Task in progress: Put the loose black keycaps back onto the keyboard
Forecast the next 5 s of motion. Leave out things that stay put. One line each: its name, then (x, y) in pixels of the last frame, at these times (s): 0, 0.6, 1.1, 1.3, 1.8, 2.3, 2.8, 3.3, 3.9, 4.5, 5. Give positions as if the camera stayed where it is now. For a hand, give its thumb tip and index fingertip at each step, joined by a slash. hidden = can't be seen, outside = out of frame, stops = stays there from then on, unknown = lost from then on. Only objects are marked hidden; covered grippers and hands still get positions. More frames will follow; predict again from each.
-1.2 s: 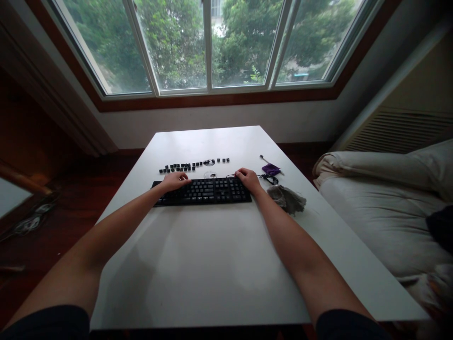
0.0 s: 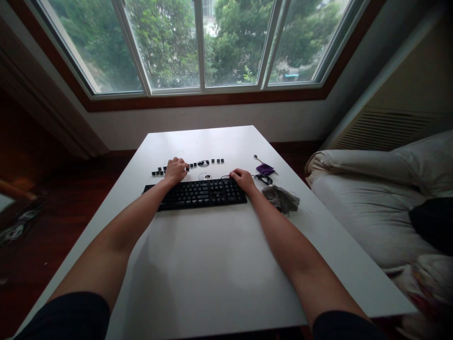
black keycap: (187, 170) (179, 183) (180, 186) (180, 185) (180, 185) hidden hidden hidden hidden hidden hidden
black keycap: (183, 171) (183, 171) (183, 171) (183, 171) (183, 171) (183, 170) (182, 170) (177, 171) (175, 185) stops
left hand: (187, 171)/(189, 170) (179, 185)/(182, 185) (179, 188)/(181, 187) (180, 188)/(181, 187) (182, 185)/(176, 184) (181, 176)/(180, 175) (183, 171)/(184, 169) (179, 173)/(180, 171) (175, 187)/(177, 186) (177, 188)/(177, 185) (176, 186)/(174, 181)

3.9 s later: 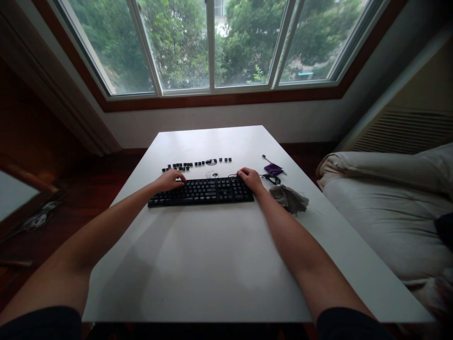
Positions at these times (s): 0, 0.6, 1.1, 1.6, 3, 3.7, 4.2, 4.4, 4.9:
black keycap: (188, 169) (188, 169) (188, 169) (188, 169) (183, 174) (182, 182) (183, 181) (183, 182) hidden
left hand: (183, 184)/(185, 183) (185, 185)/(186, 181) (185, 183)/(183, 179) (187, 182)/(187, 180) (183, 177)/(186, 175) (183, 183)/(184, 182) (185, 182)/(185, 181) (184, 182)/(182, 179) (182, 175)/(181, 173)

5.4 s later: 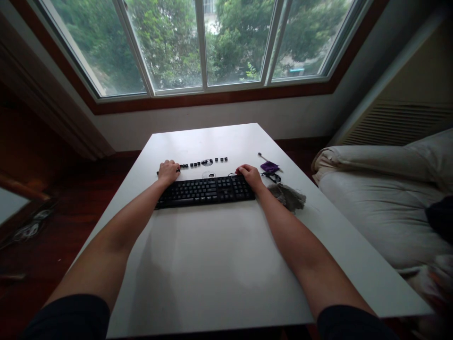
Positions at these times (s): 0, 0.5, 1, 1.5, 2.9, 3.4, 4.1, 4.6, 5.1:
black keycap: (178, 170) (175, 177) (174, 184) (174, 184) hidden hidden hidden hidden hidden
black keycap: (175, 172) (175, 172) (175, 172) (175, 172) (174, 171) (169, 175) (170, 185) stops
left hand: (180, 172)/(180, 170) (176, 178)/(178, 178) (175, 186)/(176, 185) (176, 182)/(174, 177) (175, 174)/(177, 173) (168, 178)/(173, 176) (170, 188)/(174, 187) (171, 188)/(173, 187) (172, 184)/(169, 183)

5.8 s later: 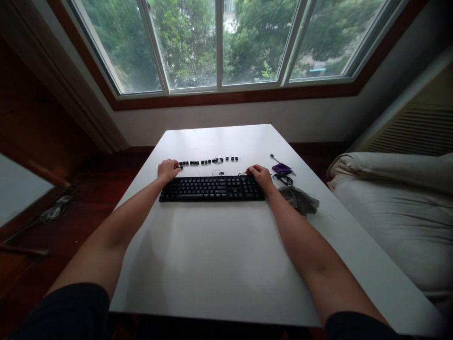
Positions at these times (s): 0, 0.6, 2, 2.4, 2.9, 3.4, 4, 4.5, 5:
black keycap: (180, 167) (181, 166) (175, 179) hidden hidden hidden hidden hidden hidden
black keycap: (177, 168) (177, 168) (177, 168) (177, 168) (177, 166) (173, 169) (173, 178) stops
left hand: (180, 168)/(179, 166) (184, 168)/(184, 166) (179, 179)/(175, 180) (179, 180)/(176, 179) (178, 169)/(179, 167) (174, 171)/(175, 170) (174, 181)/(175, 181) (176, 181)/(175, 178) (176, 179)/(169, 180)

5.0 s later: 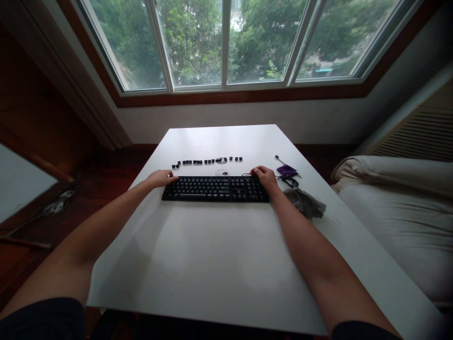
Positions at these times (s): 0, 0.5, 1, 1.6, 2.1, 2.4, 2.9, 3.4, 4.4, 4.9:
black keycap: (177, 166) (177, 166) (177, 165) (171, 176) (172, 176) (171, 178) (171, 180) (171, 180) (171, 180) hidden
left hand: (179, 178)/(172, 179) (177, 170)/(175, 168) (178, 167)/(178, 165) (171, 179)/(173, 179) stops

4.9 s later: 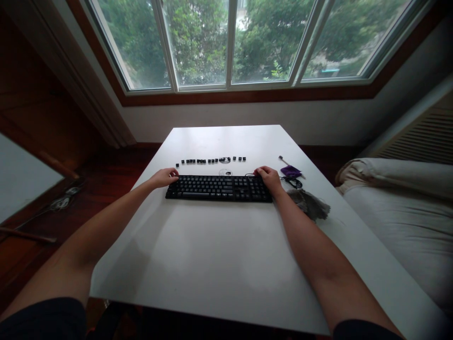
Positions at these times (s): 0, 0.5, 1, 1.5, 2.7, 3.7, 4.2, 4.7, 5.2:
left hand: (177, 179)/(177, 177) (181, 178)/(176, 177) (180, 177)/(178, 175) (180, 173)/(177, 171) (176, 166)/(176, 164) (175, 172)/(177, 171) (177, 170)/(175, 171) (176, 171)/(175, 170) (175, 174)/(174, 170)
right hand: (258, 169)/(256, 173) (257, 169)/(255, 173) (259, 168)/(257, 171) (266, 165)/(263, 168) (265, 167)/(263, 171) (264, 168)/(262, 171) (264, 168)/(263, 171) (262, 168)/(262, 171) (208, 165)/(208, 167)

